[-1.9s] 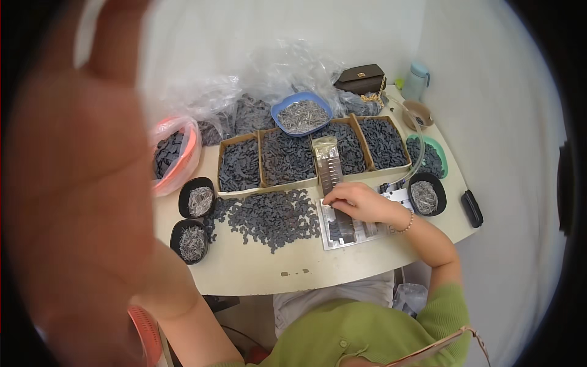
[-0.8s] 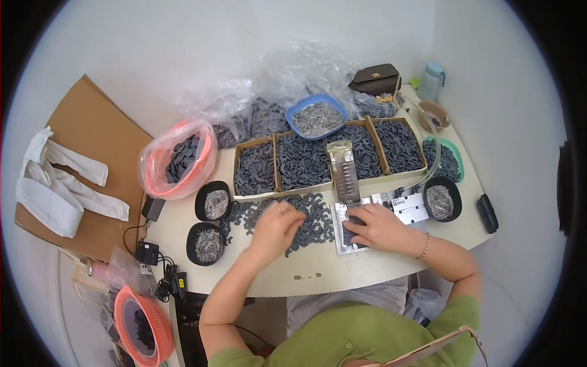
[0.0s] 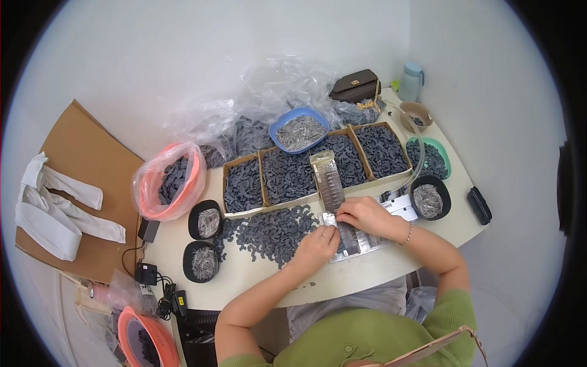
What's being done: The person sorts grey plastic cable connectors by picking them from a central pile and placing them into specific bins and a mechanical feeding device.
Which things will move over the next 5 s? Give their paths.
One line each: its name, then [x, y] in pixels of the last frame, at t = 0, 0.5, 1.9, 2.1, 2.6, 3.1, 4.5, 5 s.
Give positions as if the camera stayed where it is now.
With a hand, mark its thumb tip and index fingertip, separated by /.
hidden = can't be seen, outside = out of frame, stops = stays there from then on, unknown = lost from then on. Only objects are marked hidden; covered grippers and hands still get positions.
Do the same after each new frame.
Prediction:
grey plastic connector: hidden hidden [429, 152] [388, 174] [332, 217] hidden hidden hidden
left hand: [330, 244]/[336, 232] [306, 233]/[312, 224] [309, 220]/[308, 214] [314, 235]/[313, 229] [218, 252]/[213, 244] [195, 257]/[193, 257] [345, 258]/[332, 222] [328, 279]/[321, 247]
right hand: [338, 220]/[341, 216] [335, 232]/[335, 227] [432, 157]/[434, 152] [391, 182]/[392, 178] [339, 217]/[334, 213] [340, 232]/[331, 224] [443, 203]/[440, 195] [357, 248]/[350, 242]

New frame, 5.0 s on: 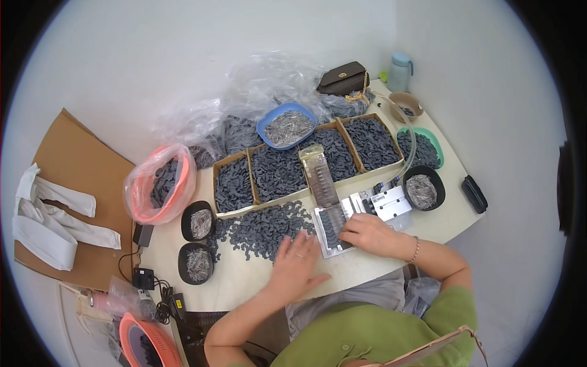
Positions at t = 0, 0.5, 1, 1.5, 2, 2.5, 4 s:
left hand: [324, 275]/[315, 242] [207, 224]/[206, 219] [201, 222]/[199, 222] [330, 240]/[331, 235] [336, 254]/[338, 235] [340, 258]/[340, 236] [343, 249]/[333, 221]
right hand: [351, 241]/[345, 236] [356, 235]/[345, 236] [298, 133]/[298, 130] [297, 130]/[295, 129] [298, 130]/[297, 126] [305, 157]/[308, 158] [348, 224]/[339, 208]

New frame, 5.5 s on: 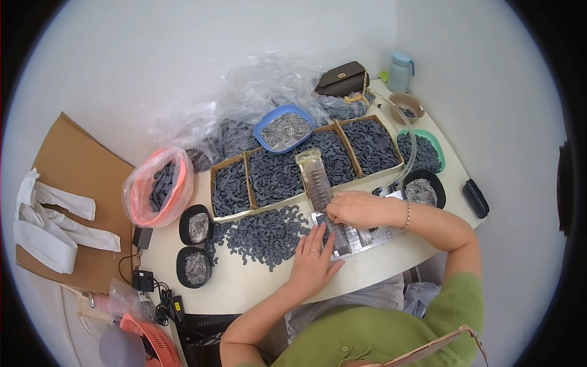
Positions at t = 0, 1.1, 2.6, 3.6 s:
left hand: [341, 263]/[333, 234] [339, 262]/[328, 232] [330, 256]/[329, 254] [222, 191]/[224, 189]
right hand: [337, 226]/[337, 218] [303, 147]/[309, 140] [324, 179]/[317, 156] [368, 150]/[366, 144]

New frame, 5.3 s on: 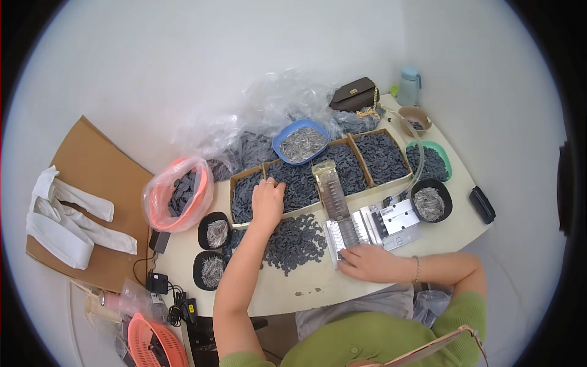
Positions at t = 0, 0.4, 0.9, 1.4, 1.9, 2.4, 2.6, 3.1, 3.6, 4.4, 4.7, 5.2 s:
grey plastic connector: hidden hidden hidden hidden hidden hidden hidden hidden hidden [308, 226] [334, 231] [339, 237]
left hand: [280, 193]/[283, 190] [286, 184]/[289, 182] [340, 263]/[346, 251] [341, 268]/[346, 251] [304, 249]/[308, 242] [295, 236]/[296, 232] [299, 233]/[301, 230] [339, 258]/[345, 246] [308, 236]/[310, 229] [307, 228]/[306, 224] [332, 235]/[331, 232] [332, 241]/[334, 232]
right hand: [355, 266]/[346, 260] [357, 176]/[355, 176] [347, 214]/[342, 210] [349, 243]/[346, 239] [349, 257]/[344, 250] [323, 247]/[317, 245] [325, 248]/[320, 245] [347, 236]/[345, 231] [337, 255]/[331, 251] [323, 262]/[322, 259] [370, 230]/[364, 227] [435, 144]/[434, 136]

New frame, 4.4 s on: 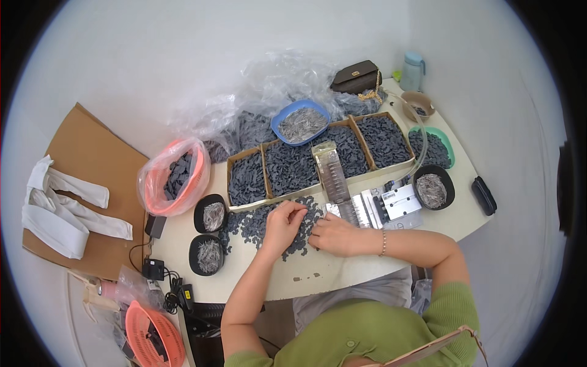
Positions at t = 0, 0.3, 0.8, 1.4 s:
grey plastic connector: [305, 210] [332, 216] [337, 222] [338, 222]
left hand: [304, 212]/[303, 208] [330, 219]/[329, 216] [330, 226]/[331, 216] [320, 214]/[321, 210]
right hand: [321, 247]/[319, 245] [369, 215]/[362, 212] [436, 130]/[435, 121] [430, 140]/[430, 135]

